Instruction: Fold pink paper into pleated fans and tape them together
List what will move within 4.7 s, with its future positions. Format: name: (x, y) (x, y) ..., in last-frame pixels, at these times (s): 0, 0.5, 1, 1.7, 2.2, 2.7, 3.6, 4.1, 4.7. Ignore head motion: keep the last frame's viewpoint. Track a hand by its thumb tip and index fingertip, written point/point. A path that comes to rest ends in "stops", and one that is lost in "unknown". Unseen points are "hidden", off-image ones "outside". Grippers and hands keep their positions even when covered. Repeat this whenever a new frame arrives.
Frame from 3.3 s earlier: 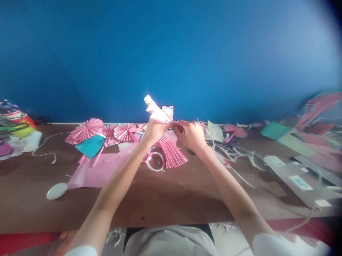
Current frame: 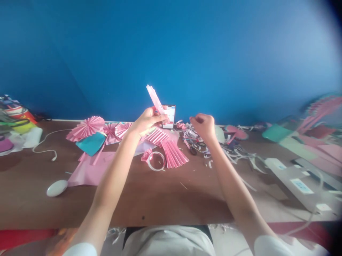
folded pink pleated paper strip: (157, 102) (163, 109) (180, 120) (178, 123) (177, 121) (176, 119) (182, 122) (182, 122) (187, 123)
left hand: (169, 116)/(168, 108) (172, 125)/(173, 115) (176, 137)/(181, 131) (176, 129)/(176, 123) unknown
right hand: (192, 118)/(196, 126) (199, 120)/(197, 120) (198, 127)/(196, 126) (202, 117)/(201, 118) (205, 122)/(202, 111) (203, 120)/(200, 118) (183, 122)/(188, 109) (182, 124)/(189, 107) (199, 111)/(205, 104)

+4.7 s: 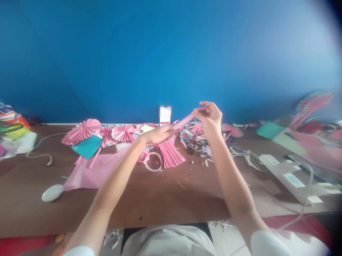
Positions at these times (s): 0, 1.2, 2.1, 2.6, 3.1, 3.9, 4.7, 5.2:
folded pink pleated paper strip: (182, 123) (173, 124) (174, 125) (173, 125) (174, 125) stops
left hand: (180, 131)/(179, 135) (177, 122)/(175, 130) (177, 122)/(174, 133) (177, 122)/(172, 134) (177, 122)/(175, 134) (178, 122)/(176, 133) (180, 120)/(179, 131) (179, 120)/(179, 130)
right hand: (193, 112)/(199, 105) (179, 122)/(173, 115) (179, 123)/(173, 112) (180, 123)/(173, 114) (180, 123)/(173, 112) (182, 120)/(176, 108) (184, 120)/(179, 111) (182, 121)/(181, 109)

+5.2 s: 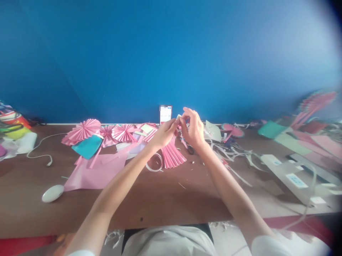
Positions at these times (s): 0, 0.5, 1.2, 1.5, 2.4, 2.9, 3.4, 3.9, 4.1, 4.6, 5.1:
left hand: (180, 120)/(180, 130) (179, 117)/(178, 133) (182, 117)/(180, 133) (183, 117)/(181, 132) (182, 117)/(182, 131) (179, 117)/(178, 131) (180, 130)/(177, 134) (172, 128)/(174, 128) (170, 130)/(175, 130) (171, 121)/(173, 124) (169, 115)/(170, 110)
right hand: (183, 120)/(182, 109) (183, 121)/(179, 118) (185, 122)/(183, 119) (186, 122)/(185, 121) (187, 122)/(187, 123) (184, 119)/(186, 111) (187, 116)/(185, 114) (192, 113)/(189, 111) (179, 125)/(176, 122) (180, 126)/(180, 127) (181, 127)/(176, 123)

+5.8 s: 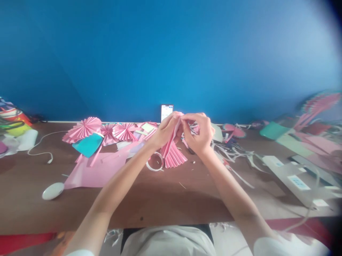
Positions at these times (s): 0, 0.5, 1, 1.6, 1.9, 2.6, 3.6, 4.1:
right hand: (185, 123)/(183, 118) (184, 123)/(181, 117) (183, 123)/(181, 114) (183, 122)/(181, 112) (183, 122)/(183, 110) (183, 122)/(181, 113) (182, 123)/(178, 114) (181, 123)/(177, 111)

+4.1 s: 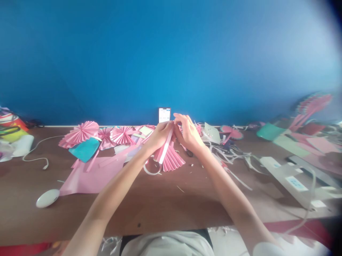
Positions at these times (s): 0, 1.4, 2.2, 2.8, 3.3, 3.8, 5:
folded pink pleated paper strip: (164, 143) (164, 141) (163, 141) (157, 135) (145, 128) hidden (146, 119)
white tape backing strip: (166, 144) (166, 143) (166, 143) (168, 127) (163, 126) (180, 120) hidden
left hand: (176, 120)/(176, 134) (173, 119)/(174, 131) (173, 120)/(172, 131) (162, 116)/(166, 122) (145, 111)/(148, 113) unknown
right hand: (176, 126)/(172, 114) (177, 126)/(171, 117) (176, 126)/(170, 120) (177, 128)/(170, 120) (179, 128)/(172, 119) (195, 119)/(191, 105) (160, 151)/(170, 142)

